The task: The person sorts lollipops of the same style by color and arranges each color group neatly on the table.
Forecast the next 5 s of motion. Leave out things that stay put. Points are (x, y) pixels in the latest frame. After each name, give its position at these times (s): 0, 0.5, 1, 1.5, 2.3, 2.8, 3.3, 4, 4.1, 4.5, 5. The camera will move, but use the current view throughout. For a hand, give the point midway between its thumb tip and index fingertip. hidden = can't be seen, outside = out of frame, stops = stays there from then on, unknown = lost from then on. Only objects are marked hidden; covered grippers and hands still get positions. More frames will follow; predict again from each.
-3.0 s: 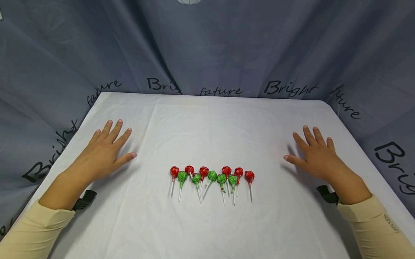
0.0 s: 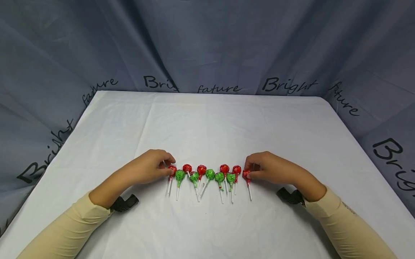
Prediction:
red lollipop: (172, 171) (173, 171) (172, 168) (175, 153) (181, 111) (179, 105) stops
left hand: (179, 169) (179, 171) (178, 168) (181, 152) (188, 111) (185, 102) (185, 102) (183, 101) (183, 101) (185, 108) (179, 131)

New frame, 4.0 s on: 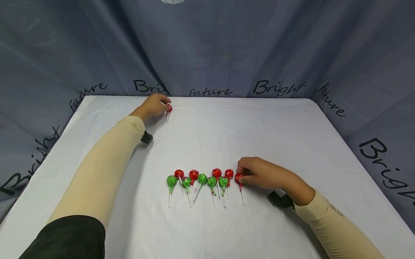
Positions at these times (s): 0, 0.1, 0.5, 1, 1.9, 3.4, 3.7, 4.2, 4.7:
red lollipop: (239, 180) (239, 180) (239, 180) (238, 180) (238, 180) (237, 170) (232, 164) (223, 153) (215, 144)
left hand: (175, 105) (174, 105) (176, 112) (170, 136) (178, 178) (178, 183) stops
right hand: (245, 181) (245, 181) (244, 180) (244, 181) (244, 181) (242, 171) (239, 164) (230, 154) (221, 144)

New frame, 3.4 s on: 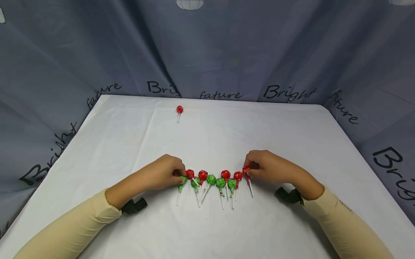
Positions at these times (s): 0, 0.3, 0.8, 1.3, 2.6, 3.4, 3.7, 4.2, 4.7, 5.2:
red lollipop: (246, 172) (242, 165) (233, 155) (226, 145) (201, 120) (191, 111) stops
right hand: (252, 173) (248, 166) (239, 156) (231, 146) (206, 120) (196, 110) (195, 110) (194, 109) (195, 108) (204, 108)

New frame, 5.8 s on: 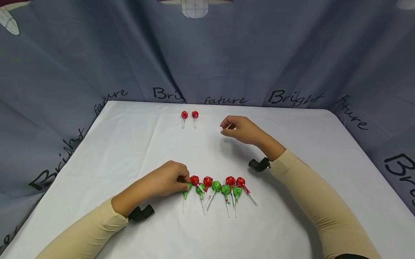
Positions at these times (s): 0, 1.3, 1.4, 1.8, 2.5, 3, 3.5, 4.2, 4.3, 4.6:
green lollipop: (187, 188) (188, 188) (188, 188) (188, 188) (187, 188) (185, 178) (187, 162) (183, 137) (182, 135) (181, 132)
left hand: (193, 189) (193, 189) (193, 189) (193, 189) (192, 188) (190, 178) (192, 161) (188, 137) (188, 135) (187, 130)
right hand: (227, 131) (246, 183) (246, 184) (250, 186) stops

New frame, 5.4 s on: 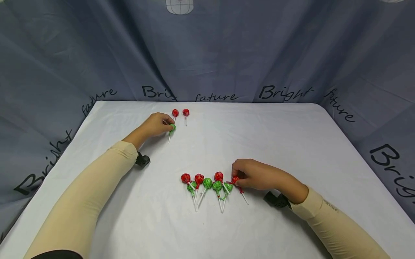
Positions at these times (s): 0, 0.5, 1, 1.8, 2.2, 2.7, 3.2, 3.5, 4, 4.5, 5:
left hand: (179, 126) (179, 127) (177, 126) (177, 127) (177, 126) (182, 133) (191, 161) (193, 174) (191, 179) stops

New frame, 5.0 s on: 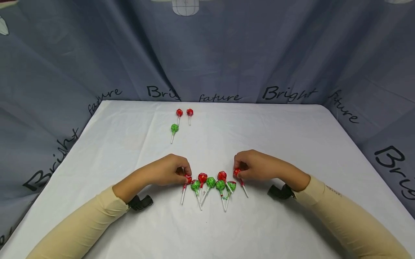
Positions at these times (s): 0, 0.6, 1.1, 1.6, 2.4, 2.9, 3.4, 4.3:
red lollipop: (237, 173) (223, 144) (214, 126) (207, 116) (201, 113) stops
right hand: (243, 174) (228, 145) (219, 126) (212, 115) (206, 111) (204, 112) (204, 112) (212, 111)

